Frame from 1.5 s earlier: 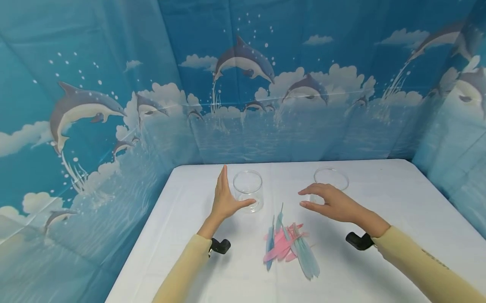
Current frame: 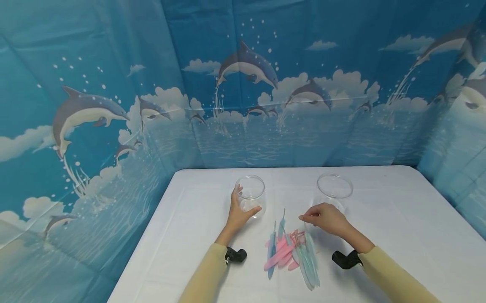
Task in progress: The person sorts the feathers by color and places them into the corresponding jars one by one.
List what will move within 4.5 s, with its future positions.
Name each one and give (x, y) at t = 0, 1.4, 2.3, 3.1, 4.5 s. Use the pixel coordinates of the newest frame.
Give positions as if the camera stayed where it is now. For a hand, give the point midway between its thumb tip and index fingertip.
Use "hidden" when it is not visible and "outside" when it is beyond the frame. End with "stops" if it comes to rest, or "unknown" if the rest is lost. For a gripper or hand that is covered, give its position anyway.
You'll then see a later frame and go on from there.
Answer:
pale blue feather: (309, 245) (253, 189) (251, 201) (251, 201) hidden
pale blue feather: hidden hidden (309, 268) (307, 260) (258, 180)
right hand: (309, 220) (266, 169) (308, 237) (308, 234) (273, 158)

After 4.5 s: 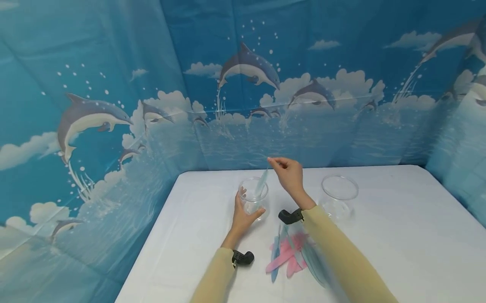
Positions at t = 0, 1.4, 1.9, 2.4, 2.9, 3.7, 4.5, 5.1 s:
pale blue feather: (261, 183) (256, 201) hidden hidden hidden hidden hidden hidden
pale blue feather: hidden (313, 259) (315, 245) (311, 206) (276, 177) (257, 199) hidden hidden
right hand: (276, 160) (313, 238) (316, 222) (319, 185) (289, 158) (288, 178) (308, 231) (307, 231)

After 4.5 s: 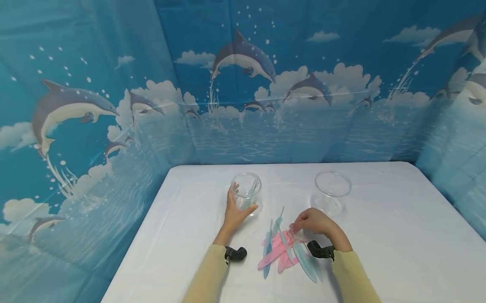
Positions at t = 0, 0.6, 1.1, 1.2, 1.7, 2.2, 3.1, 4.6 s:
pale blue feather: hidden (305, 254) (308, 234) (309, 232) (290, 192) (255, 176) (249, 197) hidden
pale blue feather: (305, 263) (305, 263) (305, 263) (305, 263) (305, 263) (305, 263) (305, 263) (303, 248)
right hand: (301, 228) (300, 227) (310, 210) (311, 206) (304, 169) (269, 156) (285, 180) (300, 219)

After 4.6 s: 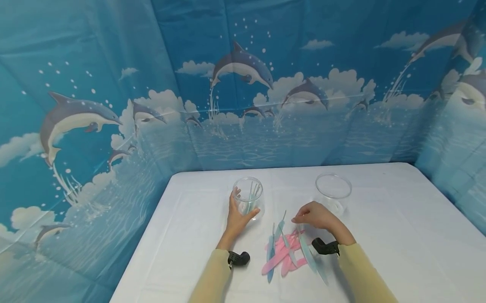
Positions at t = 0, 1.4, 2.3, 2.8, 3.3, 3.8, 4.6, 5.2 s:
pale blue feather: (306, 251) (252, 195) hidden hidden hidden hidden hidden hidden
pale blue feather: (320, 268) (320, 268) (320, 268) (320, 268) (320, 268) (320, 268) (323, 266) (321, 236)
right hand: (302, 221) (261, 171) (308, 228) (321, 247) (319, 250) (318, 252) (318, 254) (314, 217)

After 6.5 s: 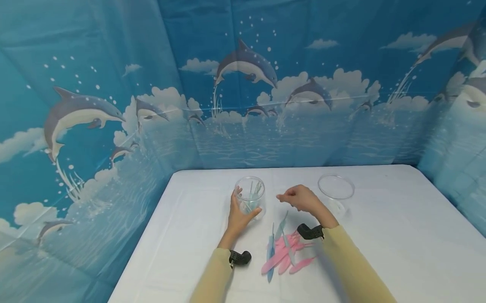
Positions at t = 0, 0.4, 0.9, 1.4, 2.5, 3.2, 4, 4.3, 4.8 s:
pale blue feather: (290, 251) (290, 251) (292, 251) (292, 239) (254, 199) hidden hidden hidden hidden
pale blue feather: (270, 251) (270, 251) (270, 251) (270, 251) (270, 251) (270, 251) (274, 245) (276, 238) (264, 193)
right hand: (287, 200) (294, 230) (294, 234) (295, 222) (266, 179) (281, 224) (282, 224) (286, 214) (285, 173)

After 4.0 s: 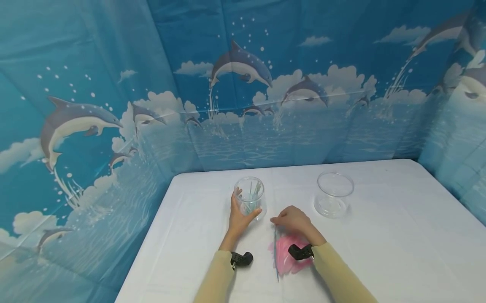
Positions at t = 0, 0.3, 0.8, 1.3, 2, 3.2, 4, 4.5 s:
pale blue feather: (275, 245) (277, 238) (262, 193) (255, 195) hidden hidden hidden hidden
pale blue feather: (282, 226) (282, 226) (282, 226) (282, 226) (282, 226) (285, 214) (257, 185) (254, 200)
right hand: (282, 224) (286, 213) (284, 172) (269, 175) (295, 212) (294, 195) (268, 171) (278, 188)

